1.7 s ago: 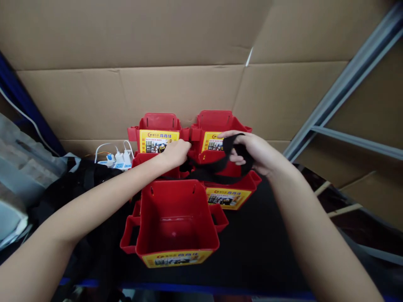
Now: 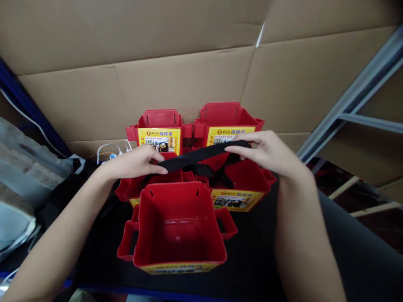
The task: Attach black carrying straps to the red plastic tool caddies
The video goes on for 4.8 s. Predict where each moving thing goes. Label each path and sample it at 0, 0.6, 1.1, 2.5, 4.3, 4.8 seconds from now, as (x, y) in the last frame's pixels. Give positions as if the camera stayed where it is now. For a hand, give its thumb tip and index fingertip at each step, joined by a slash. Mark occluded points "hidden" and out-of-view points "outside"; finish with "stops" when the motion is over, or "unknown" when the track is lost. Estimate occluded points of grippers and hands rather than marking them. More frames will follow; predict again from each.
black strap with metal rings: (198, 156) (192, 156) (194, 163) (204, 180) (188, 223) (178, 230)
left hand: (167, 171)/(158, 173) (182, 159)/(177, 162) (186, 166)/(186, 166) (179, 190)/(192, 186) (86, 227)/(98, 223) (97, 217)/(103, 218)
right hand: (228, 150)/(226, 148) (203, 155)/(202, 152) (202, 164)/(192, 151) (204, 188)/(194, 186) unknown

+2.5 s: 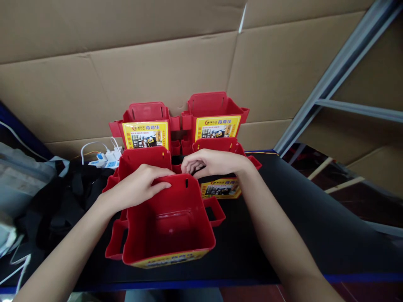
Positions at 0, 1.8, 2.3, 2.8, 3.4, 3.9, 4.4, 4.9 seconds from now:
red plastic tool caddy with yellow label: (167, 221) (167, 221) (167, 221) (167, 221) (158, 227) (155, 228) (159, 227) (169, 227)
black strap with metal rings: (192, 170) (177, 214) (166, 222) (164, 255) (157, 215) (142, 210) (151, 227) (156, 197)
left hand: (168, 183)/(181, 178) (64, 231)/(80, 225) (78, 219)/(86, 219) (119, 212)/(127, 220) (132, 189)/(139, 184) (131, 189)/(140, 187) (133, 183)/(141, 184) (122, 183)/(140, 176)

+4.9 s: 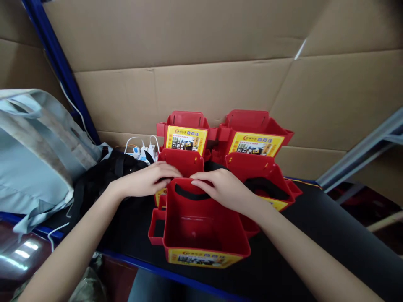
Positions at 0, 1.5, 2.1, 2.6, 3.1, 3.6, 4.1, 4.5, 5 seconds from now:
black strap with metal rings: (192, 195) (189, 188) (166, 166) (181, 149) (158, 157) (130, 134) (197, 150) (221, 148) (210, 162)
left hand: (165, 175)/(181, 173) (170, 173)/(169, 176) (149, 131)/(151, 130) (176, 155)/(173, 142) (124, 121)/(124, 116) (137, 83)/(156, 92) (212, 122)/(219, 121) (211, 157)/(215, 156) (181, 138)/(190, 126)
right hand: (195, 180)/(189, 181) (195, 180)/(190, 181) (197, 181)/(191, 181) (186, 148)/(182, 144) (188, 169)/(187, 175) (215, 155)/(216, 154) (215, 160)/(203, 155) (232, 130)/(229, 125) (222, 133)/(213, 137)

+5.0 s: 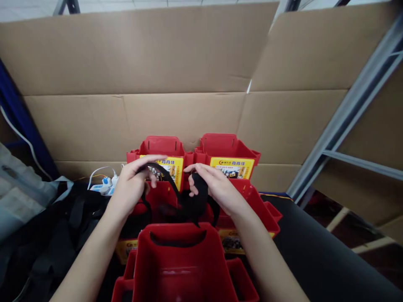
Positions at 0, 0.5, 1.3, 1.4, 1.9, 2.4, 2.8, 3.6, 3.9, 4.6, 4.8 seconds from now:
black strap with metal rings: (186, 200) (175, 187) (183, 190) (185, 190) (185, 191) (182, 190) (186, 194) (183, 192) (185, 186) (184, 191) (184, 192)
left hand: (150, 172)/(160, 157) (144, 176)/(155, 171) (174, 179)/(174, 182) (179, 182)/(180, 183) (182, 178)/(179, 184) (181, 174)/(178, 177) (182, 176)/(180, 181) (178, 191)/(185, 180) (171, 190)/(178, 179) (177, 190)/(181, 180) (178, 193)/(180, 182)
right hand: (194, 165)/(186, 169) (188, 190)/(197, 195) (194, 168)/(183, 169) (195, 167)/(182, 171) (194, 175)/(176, 170) (187, 173)/(185, 162) (185, 180)/(192, 177) (186, 176)/(187, 181) (196, 168)/(201, 173) (182, 186)/(181, 180) (183, 186)/(183, 183)

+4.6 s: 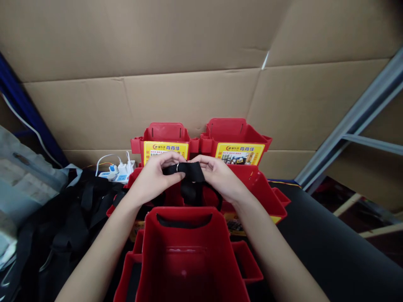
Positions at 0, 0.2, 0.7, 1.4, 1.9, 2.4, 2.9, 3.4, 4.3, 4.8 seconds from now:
black strap with metal rings: (190, 175) (190, 176) (193, 177) (192, 174) (194, 173) (189, 168) (194, 174) (195, 178) (191, 168) (196, 162)
left hand: (183, 174)/(187, 164) (184, 177)/(186, 167) (191, 183)/(190, 172) (187, 182)/(183, 167) (182, 177)/(186, 162) (184, 174)/(184, 161) (192, 185)/(189, 174) (188, 189)/(184, 177) (189, 171)/(182, 174) (191, 162)/(194, 172)
right hand: (188, 171)/(187, 165) (190, 171)/(189, 167) (192, 173)/(188, 165) (193, 172)/(189, 171) (192, 181)/(189, 177) (198, 170)/(194, 155) (192, 175)/(186, 174) (213, 181)/(197, 176) (199, 166)/(191, 153) (196, 165)/(193, 155)

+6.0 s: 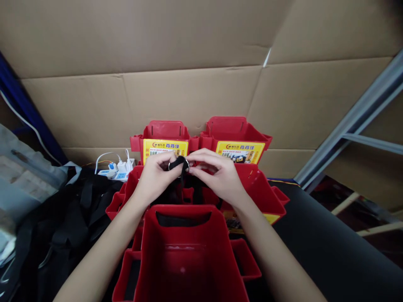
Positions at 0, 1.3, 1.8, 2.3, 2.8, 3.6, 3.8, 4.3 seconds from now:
black strap with metal rings: (182, 169) (190, 182) (204, 178) (199, 176) (198, 177) (196, 180) (197, 181) (189, 181)
left hand: (184, 164)/(171, 171) (191, 167)/(187, 176) (186, 166)/(188, 164) (182, 166)/(188, 161) (190, 170)/(191, 160) (185, 175)/(189, 171) (188, 172)/(191, 168) (185, 169)/(182, 170)
right hand: (190, 169)/(183, 161) (203, 187)/(209, 178) (236, 180)/(237, 179) (225, 165)/(229, 163) (193, 173)/(190, 166) (192, 173)/(190, 175) (194, 172)/(192, 175) (189, 175)/(189, 171)

